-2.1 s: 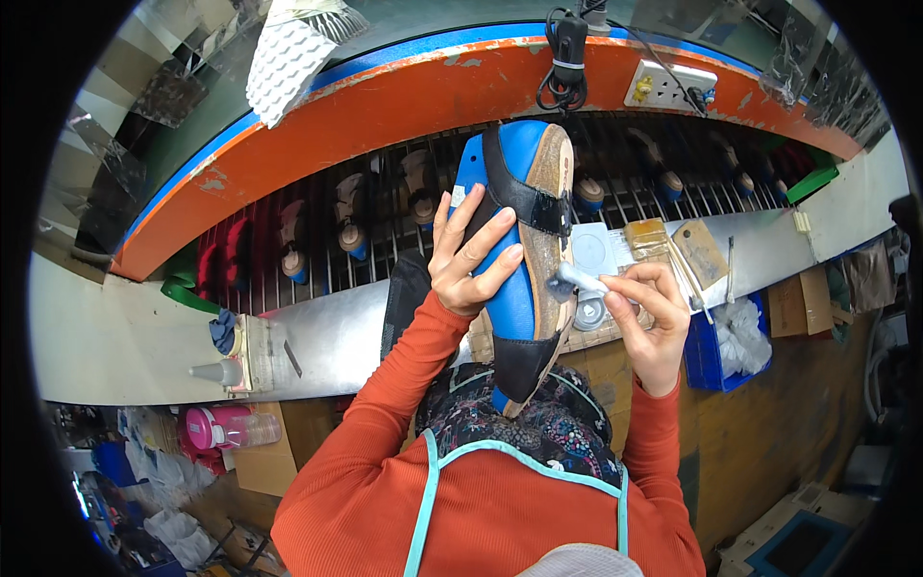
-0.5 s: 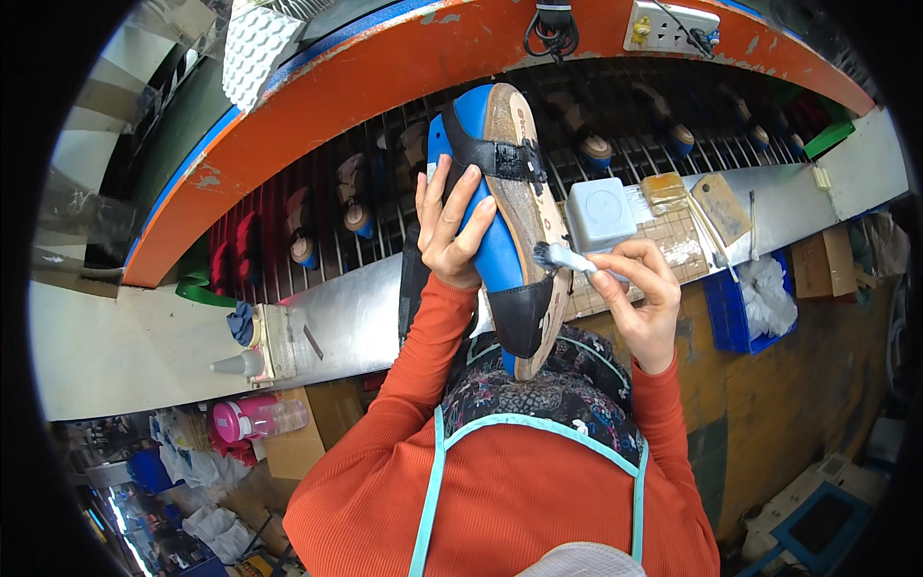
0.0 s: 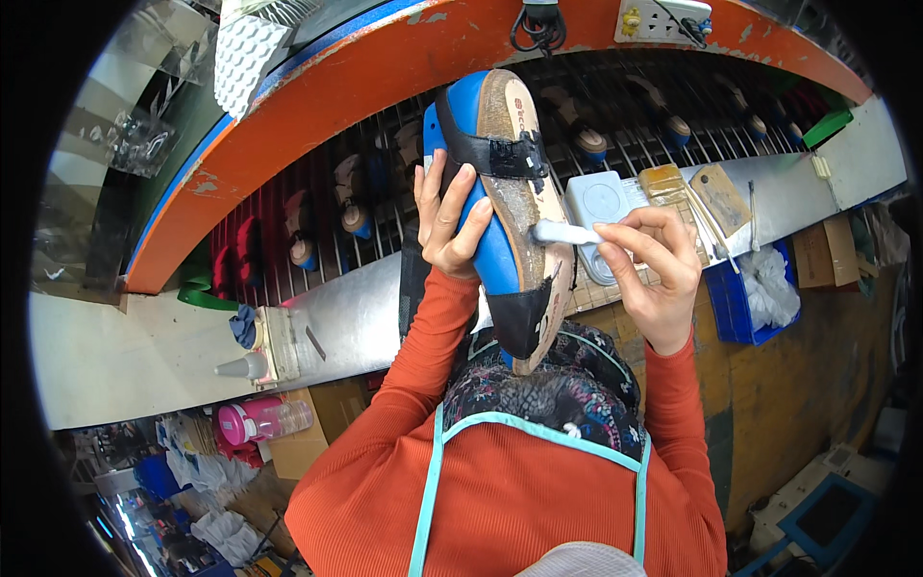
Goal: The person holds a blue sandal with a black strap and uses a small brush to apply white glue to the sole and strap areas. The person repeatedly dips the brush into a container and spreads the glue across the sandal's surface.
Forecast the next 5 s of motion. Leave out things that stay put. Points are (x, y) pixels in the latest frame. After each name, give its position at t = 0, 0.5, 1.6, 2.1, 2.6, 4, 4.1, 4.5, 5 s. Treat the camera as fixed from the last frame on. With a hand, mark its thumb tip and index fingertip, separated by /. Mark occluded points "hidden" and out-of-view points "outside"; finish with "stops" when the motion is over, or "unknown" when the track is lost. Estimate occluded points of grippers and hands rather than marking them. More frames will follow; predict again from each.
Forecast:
blue sandal with black straps: (508, 219) (510, 219) (511, 198) (527, 192) (519, 192) (544, 206) (545, 205) (538, 196) (548, 200)
small white glue brush: (568, 234) (592, 224) (576, 235) (594, 265) (592, 256) (587, 202) (586, 192) (583, 210) (572, 190)
left hand: (506, 206)/(491, 199) (512, 205)/(488, 193) (505, 185)/(495, 157) (519, 178)/(501, 142) (508, 191)/(500, 148) (531, 201)/(516, 164) (530, 202)/(515, 162) (524, 197)/(508, 158) (550, 257)/(532, 185)
right hand: (600, 252)/(601, 230) (607, 257)/(607, 238) (590, 252)/(591, 232) (605, 280)/(606, 260) (603, 277)/(603, 258) (601, 222)/(599, 201) (602, 218)/(600, 197) (595, 230)/(594, 209) (588, 208)/(584, 186)

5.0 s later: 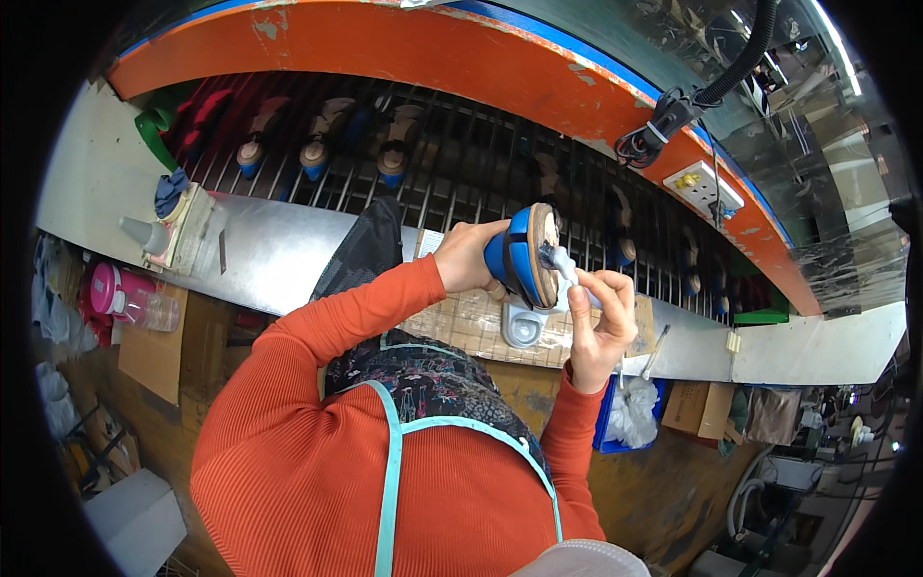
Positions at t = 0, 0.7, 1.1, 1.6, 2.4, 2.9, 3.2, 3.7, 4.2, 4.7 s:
blue sandal with black straps: (522, 255) (518, 287) (518, 299) (498, 310) (399, 235) (465, 254) (524, 277) (515, 277) (518, 270) (523, 275)
small white glue brush: (565, 267) (559, 278) (558, 291) (545, 301) (526, 343) (546, 316) (561, 291) (574, 244) (566, 249) (560, 281)
left hand: (496, 302)/(516, 235) (488, 353)/(524, 309) (482, 361)/(526, 327) (459, 367)/(522, 333) (409, 201)/(469, 213) (452, 189)/(485, 216) (519, 240)/(540, 244) (515, 263)/(521, 247) (518, 245)/(529, 245) (533, 217)/(552, 242)
right hand: (568, 287)/(576, 270) (561, 293)/(568, 275) (566, 299)/(570, 283) (556, 316)/(563, 302) (530, 353)/(532, 352) (548, 333)/(552, 329) (567, 314)/(582, 301) (579, 275)/(593, 262) (579, 273)/(590, 258) (582, 292)/(593, 279)

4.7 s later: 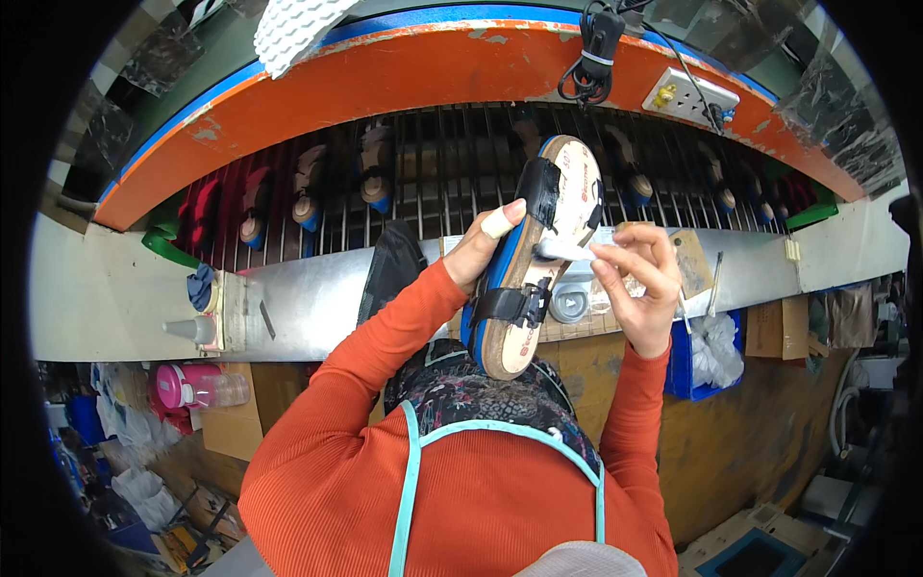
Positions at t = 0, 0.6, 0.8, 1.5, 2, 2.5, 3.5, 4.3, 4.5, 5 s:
blue sandal with black straps: (534, 255) (506, 261) (499, 259) (485, 239) (501, 227) (495, 234) (482, 247) (482, 301) (487, 321) (492, 342)
small white glue brush: (570, 251) (538, 252) (534, 233) (516, 266) (533, 287) (542, 296) (524, 291) (497, 286) (492, 292) (498, 303)
left hand: (518, 196)/(556, 211) (480, 206)/(521, 221) (475, 208)/(512, 219) (457, 186)/(492, 191) (475, 170)/(507, 175) (470, 173)/(499, 184) (467, 172)/(492, 194) (507, 287)/(539, 295) (511, 267)/(561, 353) (506, 279)/(552, 352)
right hand: (598, 255)/(603, 238) (553, 277)/(560, 260) (550, 260)/(556, 242) (540, 284)/(541, 268) (557, 303)/(558, 286) (560, 310)/(561, 293) (545, 305)/(546, 287) (521, 281)/(511, 263) (513, 284)/(502, 268) (520, 288)/(503, 277)

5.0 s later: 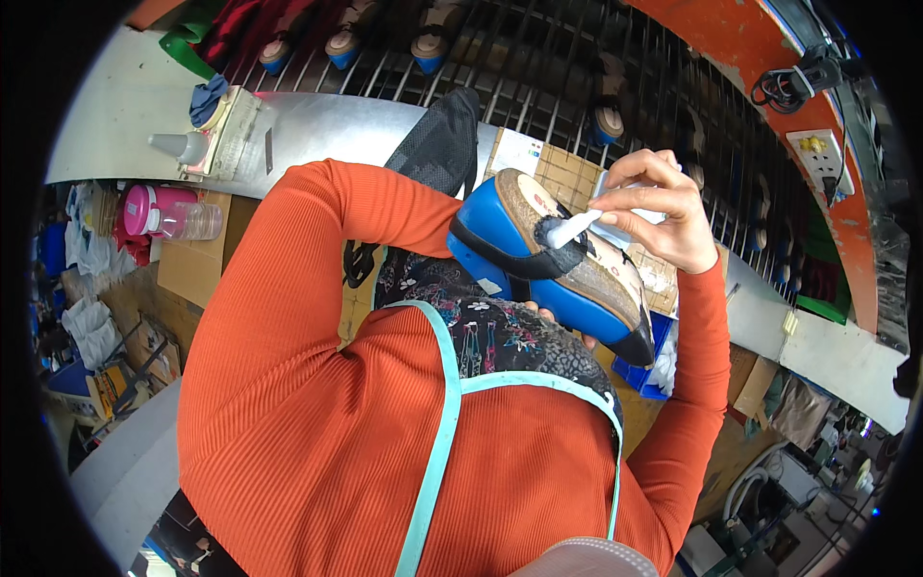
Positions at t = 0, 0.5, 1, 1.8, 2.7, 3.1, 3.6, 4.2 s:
blue sandal with black straps: (551, 265) (566, 248) (596, 148) (533, 126) (531, 53) stops
small white glue brush: (574, 226) (622, 204) (547, 229) (600, 144) (638, 123) (651, 117) (631, 268) (603, 264)
blue sandal with black straps: (609, 110) (609, 110) (609, 110) (609, 110) (592, 137) (605, 139) (567, 216) (496, 25)
left hand: (581, 204)/(595, 302) (596, 201)/(613, 277) (578, 78)/(614, 117) (489, 84)/(547, 109) (472, 90)/(489, 120) (541, 126)/(547, 158) (537, 220)/(582, 190) (483, 129)/outside
right hand: (603, 223)/(594, 203) (659, 205)/(650, 190) (579, 248)/(588, 232) (605, 164)/(596, 159) (575, 115)/(597, 104) (619, 123)/(629, 129) (625, 278)/(618, 277) (606, 281)/(610, 281)

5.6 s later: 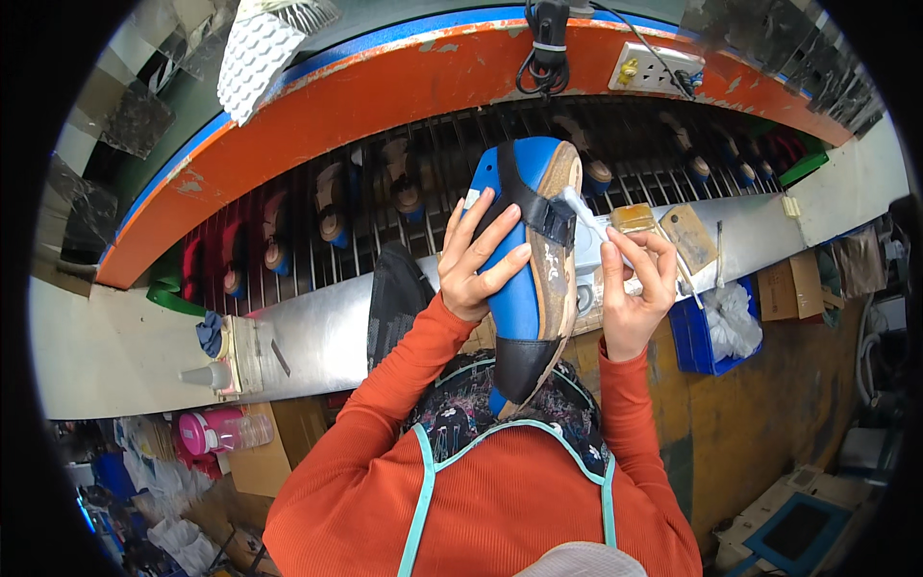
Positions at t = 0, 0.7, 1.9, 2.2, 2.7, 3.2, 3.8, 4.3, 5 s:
small white glue brush: (586, 213) (586, 211) (583, 225) (577, 222) (557, 245) (556, 285) (566, 268) (570, 308) (567, 285)
blue sandal with black straps: (526, 274) (526, 270) (523, 252) (518, 257) (501, 256) (494, 259) (502, 253) (508, 244) (510, 235)
left hand: (527, 260)/(531, 246) (525, 260)/(528, 246) (518, 240)/(528, 230) (516, 243)/(528, 236) (497, 241)/(502, 233) (495, 239)/(488, 225) (509, 234)/(488, 211) (507, 227)/(494, 198) (496, 216)/(494, 185)
right hand: (600, 248)/(610, 229) (614, 237)/(623, 221) (621, 254)/(626, 235) (615, 254)/(624, 236) (595, 260)/(599, 242) (582, 302)/(586, 284) (594, 282)/(597, 267) (582, 330)/(583, 316) (582, 305)/(588, 289)

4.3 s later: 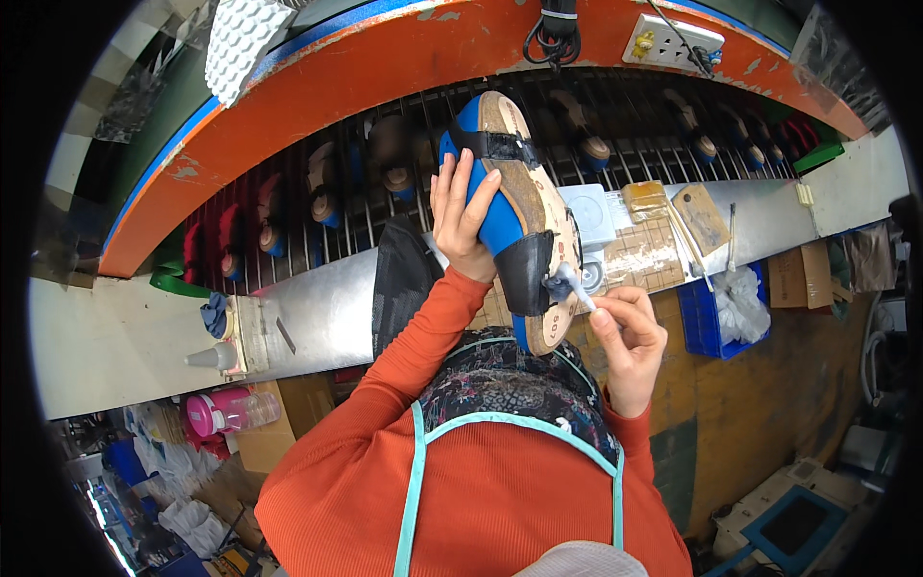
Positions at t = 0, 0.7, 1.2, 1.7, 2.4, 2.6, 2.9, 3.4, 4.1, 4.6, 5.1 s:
small white glue brush: (578, 288) (576, 265) (595, 282) (586, 255) (583, 250) (589, 247) (590, 270) (602, 246) (602, 211) (595, 202) (601, 207)
blue sandal with black straps: (515, 221) (517, 211) (528, 202) (524, 204) (521, 198) (521, 197) (521, 194) (531, 195) (556, 214) (559, 231) (569, 251)
left hand: (514, 203)/(500, 172) (503, 191)/(500, 159) (511, 186)/(508, 148) (506, 186)/(509, 151) unknown
right hand: (591, 312)/(592, 297) (591, 286)/(597, 269) (603, 308)/(607, 292) (598, 279)/(604, 264) (600, 282)/(605, 266) (605, 277)/(613, 262) (602, 298)/(608, 285) (612, 278)/(618, 264) (612, 237)/(616, 219) (606, 223)/(609, 201) (609, 221)/(611, 202)

